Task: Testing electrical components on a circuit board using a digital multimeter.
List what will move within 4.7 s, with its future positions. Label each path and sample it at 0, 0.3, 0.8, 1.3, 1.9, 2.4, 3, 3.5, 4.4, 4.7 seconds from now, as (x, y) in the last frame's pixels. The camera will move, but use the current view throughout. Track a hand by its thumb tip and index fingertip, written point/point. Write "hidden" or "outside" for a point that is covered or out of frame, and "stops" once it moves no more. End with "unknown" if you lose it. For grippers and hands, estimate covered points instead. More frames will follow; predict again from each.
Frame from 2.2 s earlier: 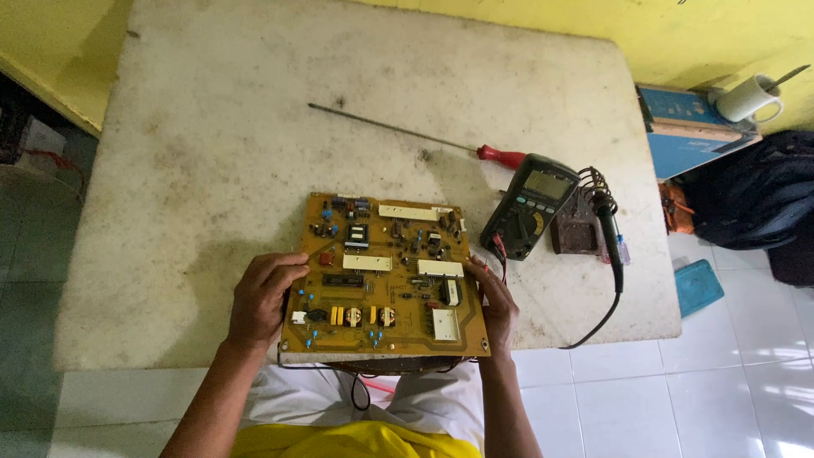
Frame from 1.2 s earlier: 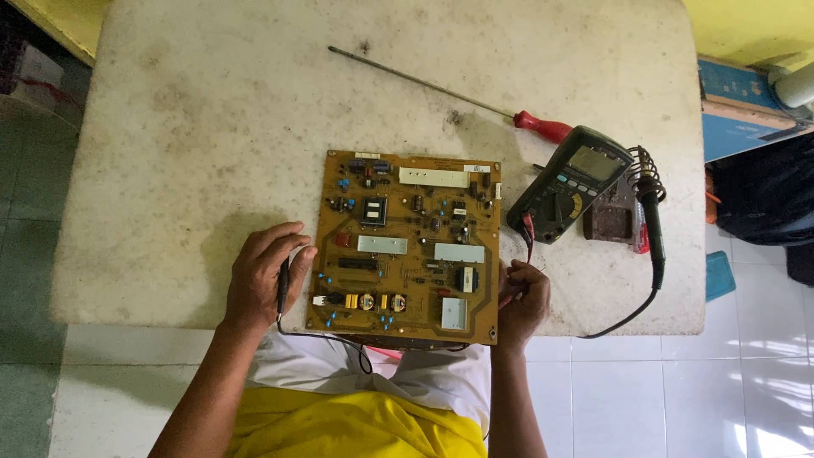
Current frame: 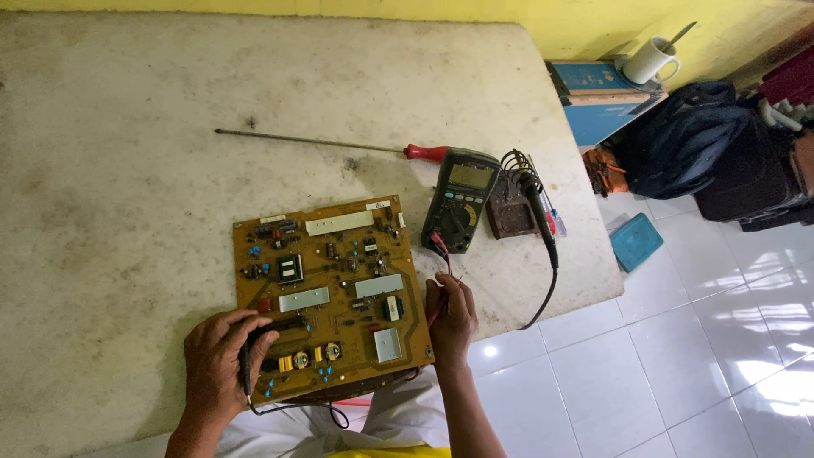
red multimeter probe: (436, 312) (450, 325) (417, 331) stops
right hand: (431, 285)/(437, 278) (433, 296)/(447, 291) (401, 300)/(399, 293) stops

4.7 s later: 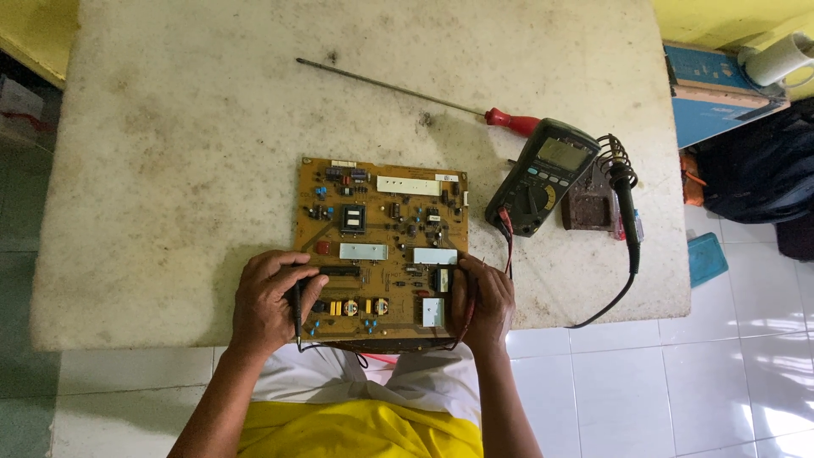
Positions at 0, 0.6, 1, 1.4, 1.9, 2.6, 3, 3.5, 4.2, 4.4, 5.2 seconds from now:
black multimeter probe: (298, 305) (297, 306) (299, 305) (298, 305) (296, 305) (294, 300) (287, 257) stops
red multimeter probe: (471, 305) (471, 306) (481, 295) (437, 266) stops
left hand: (324, 278)/(319, 266) (324, 278)/(318, 272) (326, 279)/(320, 271) (325, 277)/(319, 267) (324, 278)/(317, 266) (309, 280)/(312, 265) (299, 254)/(298, 244) (304, 245)/(304, 243) stops
right hand: (456, 269)/(456, 265) (456, 270)/(457, 264) (471, 279)/(464, 261) (421, 259)/(428, 247) (416, 260)/(416, 246) stops

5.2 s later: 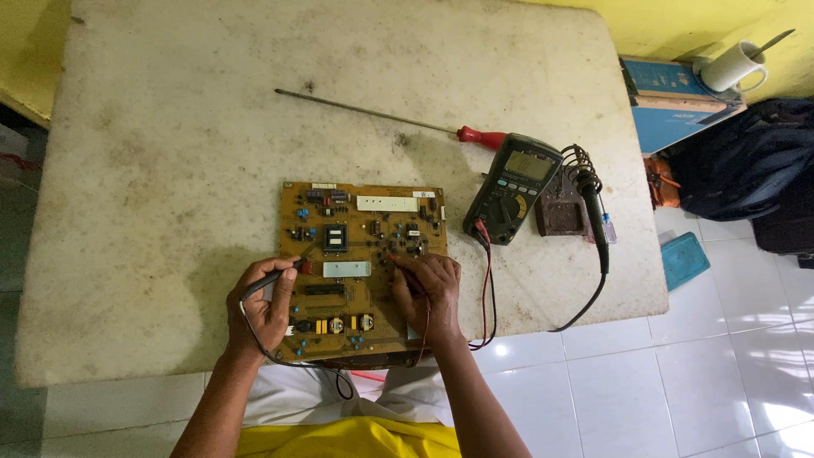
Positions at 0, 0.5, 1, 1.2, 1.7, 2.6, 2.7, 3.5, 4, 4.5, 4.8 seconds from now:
red multimeter probe: (412, 280) (412, 280) (414, 284) (412, 283) (411, 283) (411, 282) (410, 282) (436, 266) stops
right hand: (396, 272)/(395, 261) (398, 274)/(396, 261) (401, 277)/(395, 267) (398, 275)/(394, 265) (396, 273)/(394, 262) (397, 273)/(394, 262) (398, 273)/(394, 260) (425, 260)/(428, 253) (429, 257)/(432, 246) stops

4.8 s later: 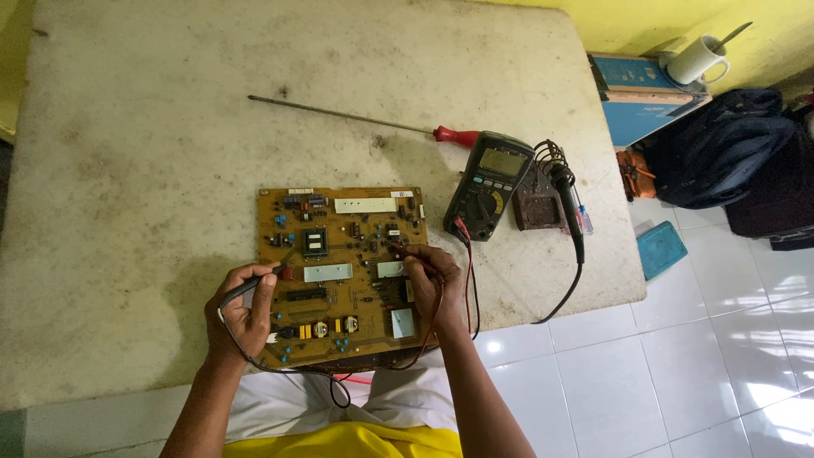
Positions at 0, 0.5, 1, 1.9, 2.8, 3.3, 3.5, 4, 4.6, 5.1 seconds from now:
yellow-brown circuit board: (346, 270) (346, 270) (346, 270) (346, 270) (346, 270) (345, 271) (348, 277) (375, 255) (349, 254) (358, 259)
black multimeter probe: (249, 285) (249, 284) (248, 285) (249, 283) (241, 290) (252, 272) (246, 293) (239, 308) (216, 269) (236, 296)
red multimeter probe: (417, 260) (418, 259) (416, 259) (417, 260) (427, 267) (438, 263) (450, 279) (484, 266) (452, 273) (449, 288)
left hand: (271, 274)/(270, 273) (266, 272)/(269, 270) (269, 275)/(268, 273) (269, 274)/(268, 272) (261, 271)/(251, 260) (281, 253)/(247, 227) (274, 260)/(250, 232) (270, 266)/(240, 230) (272, 209)/(239, 211) (272, 226)/(255, 215)
right hand: (409, 256)/(411, 245) (406, 258)/(409, 247) (408, 257)/(411, 247) (407, 257)/(411, 246) (414, 259)/(426, 241) (409, 266)/(427, 243) (424, 269)/(443, 243) (462, 249)/(487, 223) (431, 255)/(438, 238) (431, 267)/(442, 251)

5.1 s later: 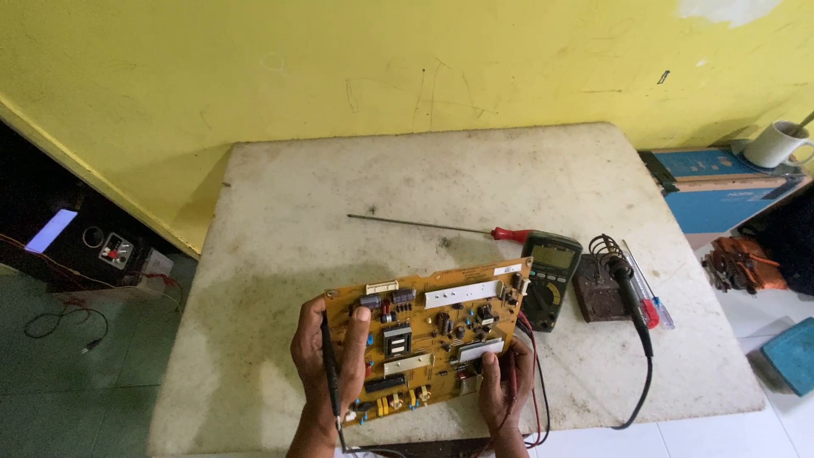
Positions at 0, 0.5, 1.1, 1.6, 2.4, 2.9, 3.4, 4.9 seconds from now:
yellow-brown circuit board: (424, 343) (443, 339) (410, 370) (402, 412) (397, 406) (390, 369) (385, 367) (386, 357)
black multimeter probe: (329, 364) (335, 365) (319, 336) (292, 346) (281, 368) (297, 397) (300, 386) (325, 379)
red multimeter probe: (511, 378) (514, 393) (527, 409) outside (515, 416) (487, 384) (488, 400) (494, 408)
left hand: (357, 312)/(346, 304) (361, 320)/(349, 301) (346, 298)/(342, 276) (328, 322)/(329, 303) (319, 326)/(322, 301) (326, 336)/(302, 318) (332, 334)/(295, 312) (344, 329)/(298, 307)
right hand: (490, 355)/(503, 341) (491, 370)/(512, 360) (492, 376)/(481, 373) (509, 426)/(488, 414) (505, 427)/(483, 402) (472, 362)/(461, 341) (467, 373)/(456, 370) (470, 380)/(461, 377)

